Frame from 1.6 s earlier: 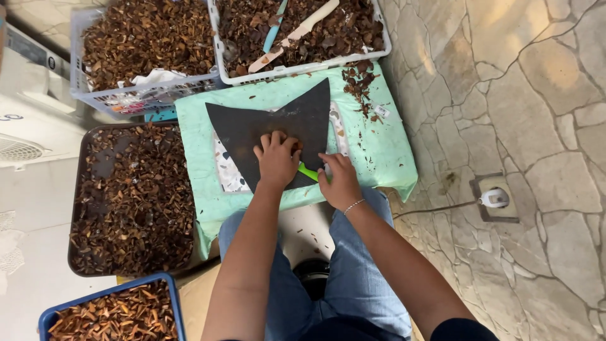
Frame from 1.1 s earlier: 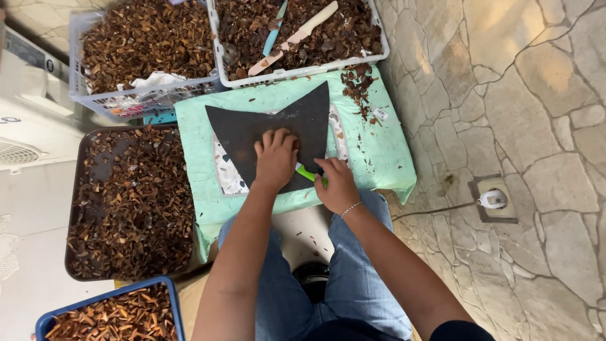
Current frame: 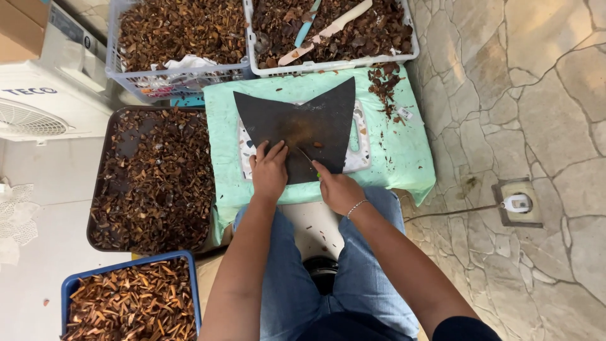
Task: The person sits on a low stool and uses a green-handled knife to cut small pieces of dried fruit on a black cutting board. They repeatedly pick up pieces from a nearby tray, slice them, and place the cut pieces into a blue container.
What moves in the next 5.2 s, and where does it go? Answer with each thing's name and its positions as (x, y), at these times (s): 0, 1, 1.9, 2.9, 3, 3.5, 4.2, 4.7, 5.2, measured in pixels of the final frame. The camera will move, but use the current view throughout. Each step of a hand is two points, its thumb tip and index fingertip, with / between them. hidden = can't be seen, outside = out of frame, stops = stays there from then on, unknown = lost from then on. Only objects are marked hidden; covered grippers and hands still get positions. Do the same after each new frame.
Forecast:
left hand: (281, 159)/(286, 149) (298, 160)/(296, 160) (297, 159)/(296, 159) (297, 159)/(296, 159) (296, 159)/(296, 160) (295, 159)/(295, 160) (290, 158)/(291, 157) (290, 161)/(295, 156) (294, 161)/(293, 160)

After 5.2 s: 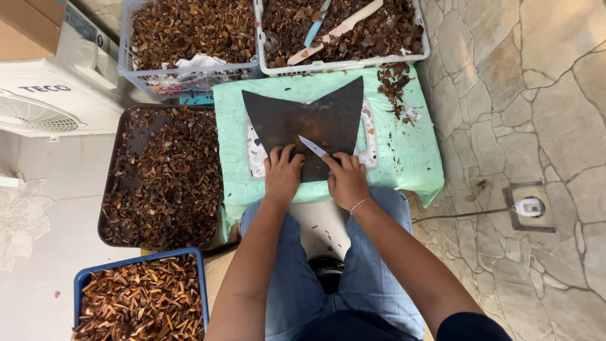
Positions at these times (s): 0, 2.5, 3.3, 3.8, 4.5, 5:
left hand: (301, 162)/(301, 161) (127, 286)/(129, 300) (322, 150)/(323, 144) (298, 150)/(297, 142) (297, 160)/(292, 153) (302, 161)/(294, 155)
right hand: (334, 174)/(324, 158) (442, 305)/(438, 319) (347, 166)/(351, 155) (338, 176)/(338, 159) (336, 176)/(328, 157) (328, 181)/(320, 164)

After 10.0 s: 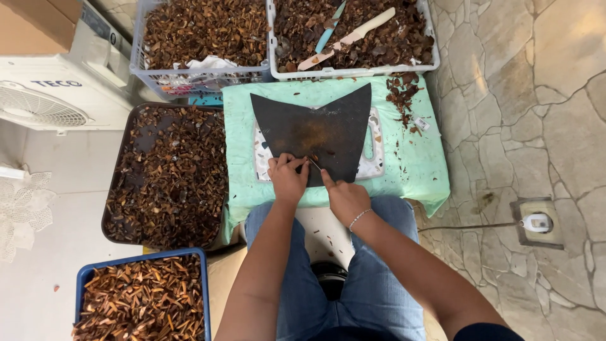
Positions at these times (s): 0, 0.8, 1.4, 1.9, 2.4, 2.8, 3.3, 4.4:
green-handled knife: (321, 170) (320, 168) (321, 171) (326, 176) (329, 170) (331, 158) stops
brown dried fruit piece: (311, 160) (310, 158) (311, 160) (312, 161) (311, 162) hidden hidden (298, 163)
right hand: (335, 193)/(324, 174) (337, 193)/(324, 171) (336, 195)/(324, 174) (341, 204)/(331, 182) (340, 191)/(332, 173) (340, 179)/(332, 161) (332, 179)/(329, 161) (336, 180)/(335, 161)

